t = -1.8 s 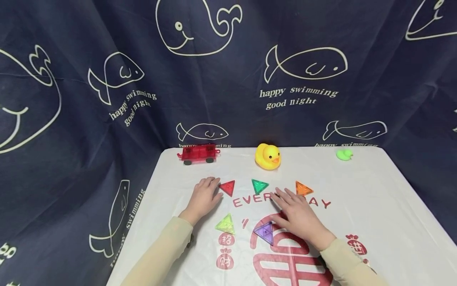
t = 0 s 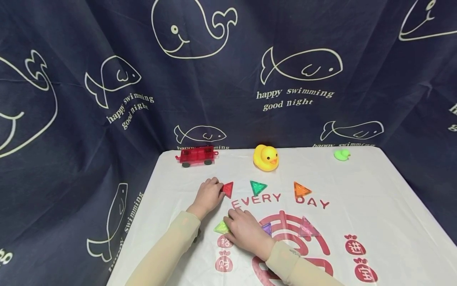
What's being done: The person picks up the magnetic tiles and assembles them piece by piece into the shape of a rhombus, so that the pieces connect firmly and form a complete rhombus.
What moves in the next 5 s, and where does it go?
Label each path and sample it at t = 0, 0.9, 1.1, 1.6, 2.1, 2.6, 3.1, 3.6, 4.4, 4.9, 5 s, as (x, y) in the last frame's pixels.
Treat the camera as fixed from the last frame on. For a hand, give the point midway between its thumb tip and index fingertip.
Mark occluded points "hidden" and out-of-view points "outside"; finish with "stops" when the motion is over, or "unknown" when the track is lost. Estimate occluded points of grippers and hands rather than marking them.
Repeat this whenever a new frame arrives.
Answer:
lime green triangular magnetic tile: (223, 227) (223, 226) (223, 225) (224, 220) (225, 212) (226, 205) (226, 202) stops
left hand: (227, 190) (225, 191) (224, 191) (222, 194) (221, 197) (222, 200) stops
right hand: (228, 229) (229, 228) (229, 226) (230, 220) (232, 214) (232, 208) (233, 206) (233, 205) (232, 204) (233, 202) (234, 200)

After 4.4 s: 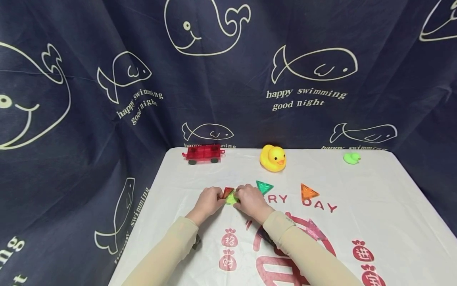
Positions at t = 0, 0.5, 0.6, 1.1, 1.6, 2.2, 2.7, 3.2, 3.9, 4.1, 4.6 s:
dark green triangular magnetic tile: (264, 188) (264, 188) (264, 188) (263, 187) (263, 187) (265, 188) (264, 188) (258, 190) (254, 191) (252, 191) (246, 192)
right hand: (238, 203) (239, 201) (240, 200) (264, 187) (269, 188) (270, 190) (270, 190) (268, 191) (263, 196) (261, 198) (253, 201)

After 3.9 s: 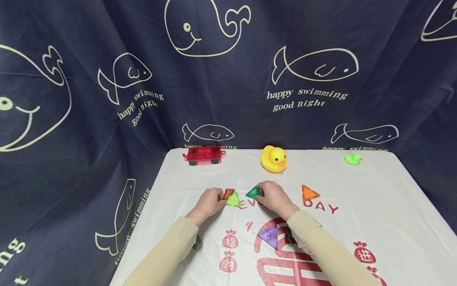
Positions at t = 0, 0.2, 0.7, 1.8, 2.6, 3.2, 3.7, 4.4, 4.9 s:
dark green triangular magnetic tile: (254, 192) (252, 192) (247, 193) (240, 194) stops
right hand: (263, 197) (262, 199) (254, 202) (247, 202) (245, 202) (242, 202) (242, 202) (242, 198) (265, 192)

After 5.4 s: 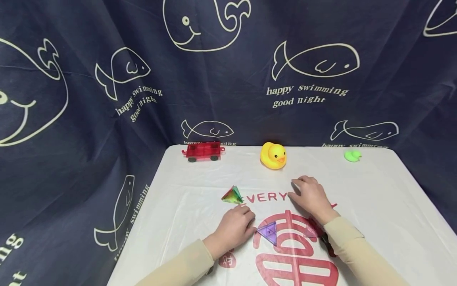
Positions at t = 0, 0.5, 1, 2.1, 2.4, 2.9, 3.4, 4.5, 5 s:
orange triangular magnetic tile: (307, 190) (307, 190) (307, 190) (306, 190) (306, 191) (302, 190) (300, 192) (283, 199) (278, 202)
purple triangular magnetic tile: (269, 232) (269, 232) (269, 233) (270, 234) (268, 235) (267, 238) (265, 228) (266, 208) (268, 203)
left hand: (259, 225) (273, 233) (274, 233) (273, 233) (269, 234) (267, 238) (263, 230) (264, 215) (267, 210)
right hand: (296, 188) (313, 194) (313, 194) (311, 195) (311, 195) (307, 195) (304, 195) (287, 202) (283, 205)

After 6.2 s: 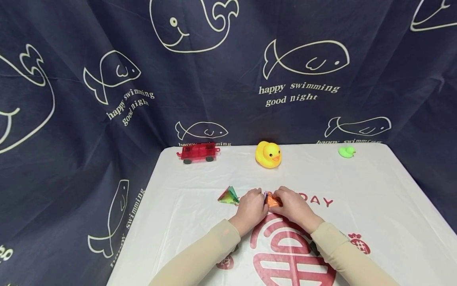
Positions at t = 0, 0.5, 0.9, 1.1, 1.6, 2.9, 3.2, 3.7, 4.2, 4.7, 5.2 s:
pink triangular magnetic tile: hidden hidden hidden hidden hidden (309, 227) (309, 226) (309, 226) (308, 218) (306, 209) (300, 204)
right hand: (276, 205) (277, 205) (277, 205) (277, 205) (284, 205) (313, 229) (312, 227) (311, 227) (309, 219) (311, 208) (306, 207)

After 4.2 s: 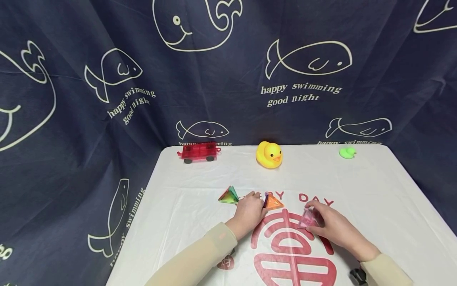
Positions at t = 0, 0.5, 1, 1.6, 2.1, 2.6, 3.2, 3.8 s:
pink triangular magnetic tile: (308, 218) (307, 209) (301, 204) (292, 198) (283, 195) (277, 196) (275, 197) (273, 198)
right hand: (310, 220) (312, 208) (307, 208) (299, 204) (291, 202) (286, 201) (283, 201) (281, 200)

